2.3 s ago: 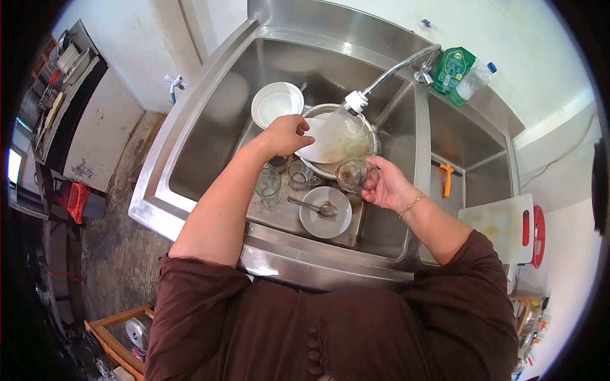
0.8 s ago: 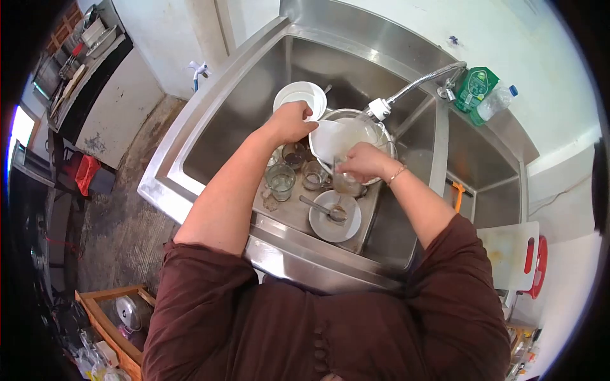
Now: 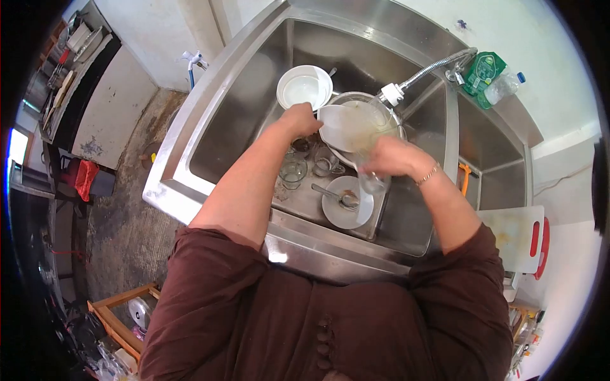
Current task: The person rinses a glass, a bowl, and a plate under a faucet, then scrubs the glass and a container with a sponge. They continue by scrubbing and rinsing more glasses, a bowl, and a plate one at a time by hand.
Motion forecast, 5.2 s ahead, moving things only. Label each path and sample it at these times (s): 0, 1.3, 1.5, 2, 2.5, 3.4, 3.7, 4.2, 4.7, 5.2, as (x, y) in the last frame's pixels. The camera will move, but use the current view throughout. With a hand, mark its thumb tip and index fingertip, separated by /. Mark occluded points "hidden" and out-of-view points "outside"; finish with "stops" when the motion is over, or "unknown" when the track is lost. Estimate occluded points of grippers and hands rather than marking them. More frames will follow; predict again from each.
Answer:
clear glass mug: (303, 145) hidden hidden (320, 105) (368, 130) (372, 112) (375, 111) (340, 171) (347, 174) (366, 117)
left hand: (320, 121)/(307, 115) (307, 144)/(307, 127) (307, 135)/(305, 114) (327, 105)/(319, 82) (367, 142)/(364, 117) (359, 96)/(355, 98) (357, 98)/(355, 101) (345, 84)/(340, 85) (347, 87)/(344, 89) (315, 139)/(310, 140)
right hand: (362, 169)/(373, 165) (380, 188)/(383, 190) (380, 193)/(380, 193) (369, 174)/(375, 169) (353, 152)/(371, 119) (359, 126)/(383, 108) (360, 121)/(383, 107) (335, 174)/(336, 164) (334, 158)/(333, 168) (353, 130)/(368, 110)

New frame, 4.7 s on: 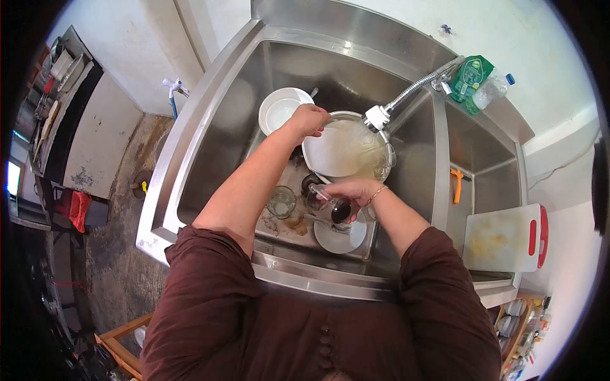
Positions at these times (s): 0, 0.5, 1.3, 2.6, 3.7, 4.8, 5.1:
clear glass mug: (335, 208) (350, 145) (344, 147) (355, 141) (324, 216) (358, 137) (350, 142)
left hand: (329, 113)/(326, 113) (301, 168)/(296, 169) (302, 154)/(294, 154) (296, 203)/(292, 190) (303, 198)/(300, 188) (304, 191)/(299, 178) (296, 172)/(290, 167)
right hand: (321, 190)/(322, 198) (339, 156)/(353, 133) (339, 153)/(354, 129) (337, 151)/(362, 133) (316, 213)/(323, 212) (342, 146)/(368, 127) (338, 150)/(355, 130)

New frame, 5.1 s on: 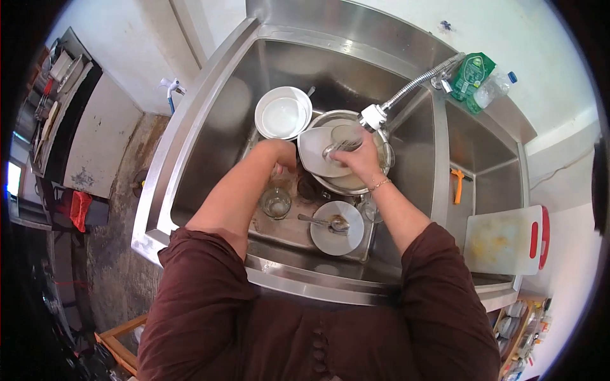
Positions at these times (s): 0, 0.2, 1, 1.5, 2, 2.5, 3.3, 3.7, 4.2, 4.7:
clear glass mug: (346, 142) (312, 185) (345, 142) (348, 139) (316, 210) (328, 170) (344, 143) (300, 188) (278, 167) (266, 154)
left hand: (291, 173)/(286, 168) (284, 161)/(279, 161) (295, 196)/(290, 186) (299, 176)/(294, 166) (289, 168)/(283, 164) (296, 180)/(296, 174) (293, 163)/(290, 163) (304, 144)/(297, 149) (305, 139)/(297, 147) (286, 151)/(278, 155)
right hand: (333, 151)/(351, 130) (312, 183)/(318, 161) (334, 152)/(349, 131) (335, 146)/(356, 125) (311, 212)/(315, 205) (327, 174)/(326, 162) (333, 150)/(357, 129) (302, 177)/(304, 186) (292, 156)/(291, 164) (298, 173)/(306, 163)

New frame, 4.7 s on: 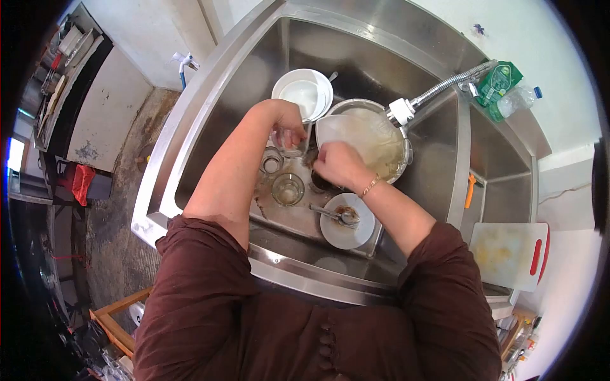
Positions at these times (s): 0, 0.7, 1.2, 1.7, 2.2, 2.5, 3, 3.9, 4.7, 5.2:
clear glass mug: (291, 140) (305, 145) stops
clear glass mug: (323, 180) (322, 177) (324, 197) (330, 195) (372, 131) (371, 128) (355, 153) (360, 155) (365, 151) (358, 158)
left hand: (304, 137)/(295, 139) (310, 151)/(300, 148) (300, 159)/(303, 157) (304, 155)/(302, 150) (308, 149)/(304, 139) (311, 147)/(305, 137) (325, 115)/(322, 106) (345, 111)/(341, 105) (373, 117)/(365, 119) (378, 124)/(370, 139)
right hand: (316, 162)/(325, 151) (323, 189)/(323, 188) (315, 182)/(325, 182) (320, 174)/(330, 178) (358, 134)/(367, 137) (355, 136)/(363, 138) (351, 150)/(360, 149) (355, 148)/(368, 159) (355, 149)/(363, 152) (368, 128)/(363, 144)

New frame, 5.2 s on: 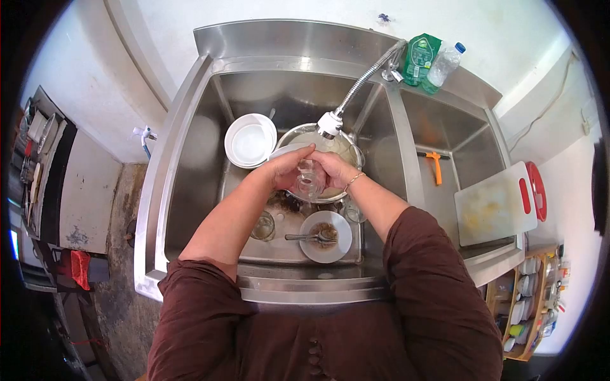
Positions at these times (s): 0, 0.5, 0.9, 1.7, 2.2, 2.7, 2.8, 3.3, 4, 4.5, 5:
clear glass mug: (309, 178) (311, 167) (309, 168) (358, 197) (348, 196) (341, 195) (343, 196) (338, 201) (341, 195) stops
flexible faucet with white spray head: (330, 125) (330, 125) (328, 125) (381, 152) (375, 151) stops
yellow sponge: hidden hidden hidden hidden (419, 218) (419, 218) (419, 218) (413, 221) (418, 232) (452, 240) (456, 241)
small clear rectangular soap container: hidden hidden hidden hidden (421, 210) (421, 210) (421, 210) (418, 207) (423, 217) (451, 228) (449, 230)
left hand: (314, 142)/(316, 158) (316, 148)/(315, 154) (315, 153)/(308, 154) (368, 181)/(365, 185) (363, 180)/(354, 180) (353, 173)/(340, 176) (353, 173)/(344, 176) (346, 175)/(335, 178) stops
right hand: (308, 149)/(310, 164) (326, 146)/(325, 152) (331, 113)/(326, 111) (379, 147)/(375, 139) (392, 150)/(390, 149) (424, 198)/(423, 201) (409, 206)/(407, 203) (412, 221)/(411, 217) (412, 241)/(416, 229) (449, 250)/(454, 241) (449, 246)/(449, 231)

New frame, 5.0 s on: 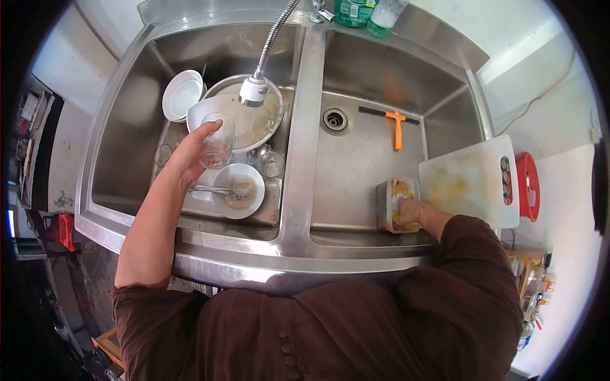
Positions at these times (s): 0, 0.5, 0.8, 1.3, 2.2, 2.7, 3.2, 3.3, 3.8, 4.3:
clear glass mug: (216, 141) (217, 140) (221, 142) (227, 141) (189, 106) (180, 122) (172, 140) (169, 141) (184, 116) (194, 121)
yellow sponge: (405, 221) (406, 212) (412, 205) (412, 178) (155, 96) (121, 129) (181, 138) (170, 141) (156, 126) hidden
left hand: (219, 119)/(223, 124) (220, 119)/(224, 124) (224, 122)/(229, 126) (220, 112)/(233, 119) (171, 87)/(191, 79) (182, 86)/(200, 86) (168, 114)/(195, 128) (168, 114)/(194, 128) (179, 89)/(193, 97) (191, 91)/(200, 95)
right hand: (398, 225)/(402, 206) (400, 214)/(403, 206) (406, 203)/(405, 199) (424, 164)/(402, 155) (166, 100)/(187, 87) (148, 128)/(148, 102) (183, 102)/(197, 114) (169, 129)/(190, 129) (163, 128)/(182, 105) (178, 136)/(168, 111)

